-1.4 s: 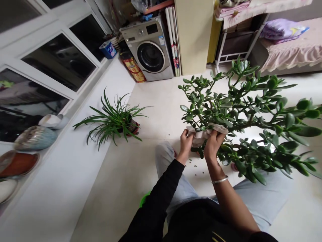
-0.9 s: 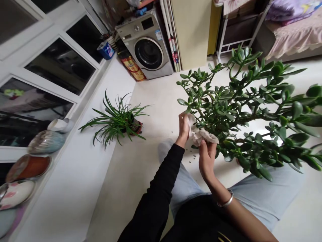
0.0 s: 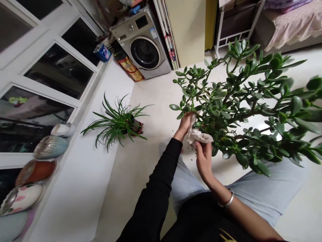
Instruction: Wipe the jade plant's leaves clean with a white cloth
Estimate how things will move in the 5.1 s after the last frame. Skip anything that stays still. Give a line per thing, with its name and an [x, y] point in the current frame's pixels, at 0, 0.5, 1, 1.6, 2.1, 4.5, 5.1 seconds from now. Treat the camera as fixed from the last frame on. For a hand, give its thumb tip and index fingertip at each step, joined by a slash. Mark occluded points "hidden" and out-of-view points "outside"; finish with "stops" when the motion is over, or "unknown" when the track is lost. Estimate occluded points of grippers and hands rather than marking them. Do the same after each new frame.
white cloth: [195, 135] [193, 138] [197, 128] [200, 125] [199, 125] [190, 134] [205, 129]
left hand: [194, 111]/[194, 114] [180, 123]/[184, 123] [191, 125]/[199, 119] [195, 125]/[204, 123] [196, 123]/[201, 121] [183, 125]/[187, 122] [193, 127]/[192, 121]
right hand: [197, 142]/[199, 135] [204, 139]/[204, 133] [202, 127]/[201, 127] [198, 122]/[199, 124] [197, 121]/[199, 125] [192, 131]/[194, 133] [212, 124]/[215, 124]

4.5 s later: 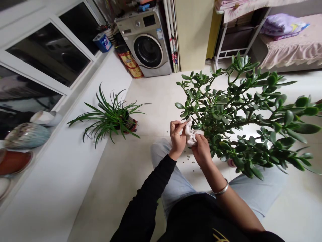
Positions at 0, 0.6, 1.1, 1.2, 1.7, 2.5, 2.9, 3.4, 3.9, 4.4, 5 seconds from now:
white cloth: [191, 135] [206, 132] [209, 125] [208, 125] [210, 124] [209, 124] [210, 124] [209, 127] [205, 132] [207, 135] [202, 132]
left hand: [185, 126]/[189, 123] [195, 129]/[194, 123] [202, 125]/[200, 124] [202, 125]/[200, 124] [201, 123]/[201, 127] [201, 126]/[200, 131] [201, 125]/[199, 129] [202, 126]/[198, 130] [190, 125]/[188, 131] [188, 126]/[188, 131] [194, 127]/[196, 123]
right hand: [194, 133]/[194, 135] [213, 127]/[215, 128] [205, 125]/[208, 125] [205, 125]/[207, 125] [211, 122]/[209, 127] [207, 126]/[207, 127] [209, 123]/[208, 122] [211, 123]/[214, 123] [215, 124]/[219, 126] [211, 132]/[214, 131] [204, 125]/[200, 124]

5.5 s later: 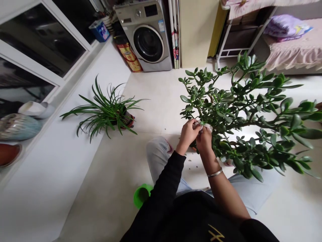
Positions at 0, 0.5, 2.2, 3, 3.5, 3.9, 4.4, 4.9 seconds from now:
white cloth: [202, 126] [201, 127] [188, 138] [200, 127] [212, 113] [207, 109] [205, 112] [204, 115]
left hand: [199, 126]/[200, 125] [198, 126]/[200, 126] [178, 127]/[180, 132] [178, 121]/[174, 109] [190, 116]/[192, 112] [187, 114]/[193, 111] [186, 114]/[191, 113] [185, 117]/[190, 117]
right hand: [199, 123]/[199, 125] [198, 124]/[200, 127] [192, 137]/[192, 136] [209, 128]/[208, 124] [211, 112]/[212, 108] [204, 109]/[209, 109] [209, 108]/[213, 111] [212, 106]/[214, 111]

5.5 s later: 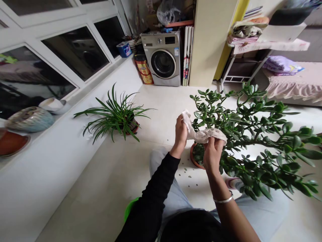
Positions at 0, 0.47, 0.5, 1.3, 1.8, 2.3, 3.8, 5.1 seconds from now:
white cloth: [202, 135] [211, 127] [211, 127] [214, 126] [218, 135] [193, 181] [197, 166] [200, 150]
jade plant in a terracotta-colored pot: [240, 138] [240, 138] [240, 138] [240, 138] [240, 138] [240, 138] [240, 138] [229, 115]
left hand: [186, 117]/[189, 114] [199, 114]/[200, 117] [199, 115]/[200, 117] [199, 116]/[202, 116] [190, 119]/[191, 120] [185, 167]/[184, 166] [200, 156]/[200, 157] [209, 150]/[208, 144]
right hand: [210, 134]/[210, 133] [217, 126]/[215, 124] [217, 126]/[215, 124] [220, 125]/[222, 127] [231, 137]/[239, 132] [189, 189]/[192, 185] unknown

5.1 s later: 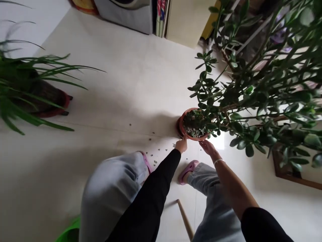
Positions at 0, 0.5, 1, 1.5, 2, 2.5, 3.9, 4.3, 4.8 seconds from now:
white cloth: [176, 145] [179, 131] [176, 122] [176, 116] [172, 116] [189, 121] [204, 129] [203, 128] [201, 119]
jade plant in a terracotta-colored pot: [234, 101] [230, 87] [230, 76] [213, 62] [209, 62] [210, 69] [201, 96] stops
left hand: [189, 145]/[187, 136] [188, 132]/[193, 125] [187, 125]/[190, 122] [179, 119]/[187, 118] [174, 119]/[180, 117] [190, 119]/[188, 113] [200, 123]/[200, 120] [190, 114]/[193, 113] [191, 114]/[194, 113]

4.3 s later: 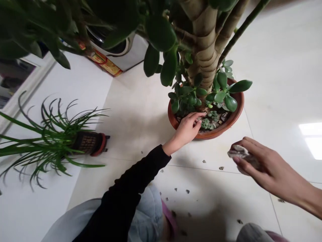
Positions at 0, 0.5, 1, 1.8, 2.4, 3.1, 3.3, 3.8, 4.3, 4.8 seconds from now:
white cloth: [241, 157] [224, 130] [221, 127] [210, 116] [213, 118] [212, 116] [211, 117] [212, 115] [209, 141] [209, 121]
left hand: [199, 121]/[206, 117] [202, 120]/[209, 117] [204, 120]/[210, 118] [202, 121]/[211, 119] [201, 121]/[211, 118] [201, 121]/[211, 117] [201, 121]/[211, 118] [201, 121]/[211, 116] [201, 123]/[212, 119] [200, 122]/[213, 119]
right hand: [234, 157]/[233, 159] [222, 131]/[220, 127] [218, 124]/[216, 124] [210, 118]/[210, 117] [208, 120]/[206, 117] [209, 117]/[207, 114] [208, 118]/[206, 115] [209, 117]/[208, 114] [217, 145]/[204, 141] [208, 121]/[205, 122]

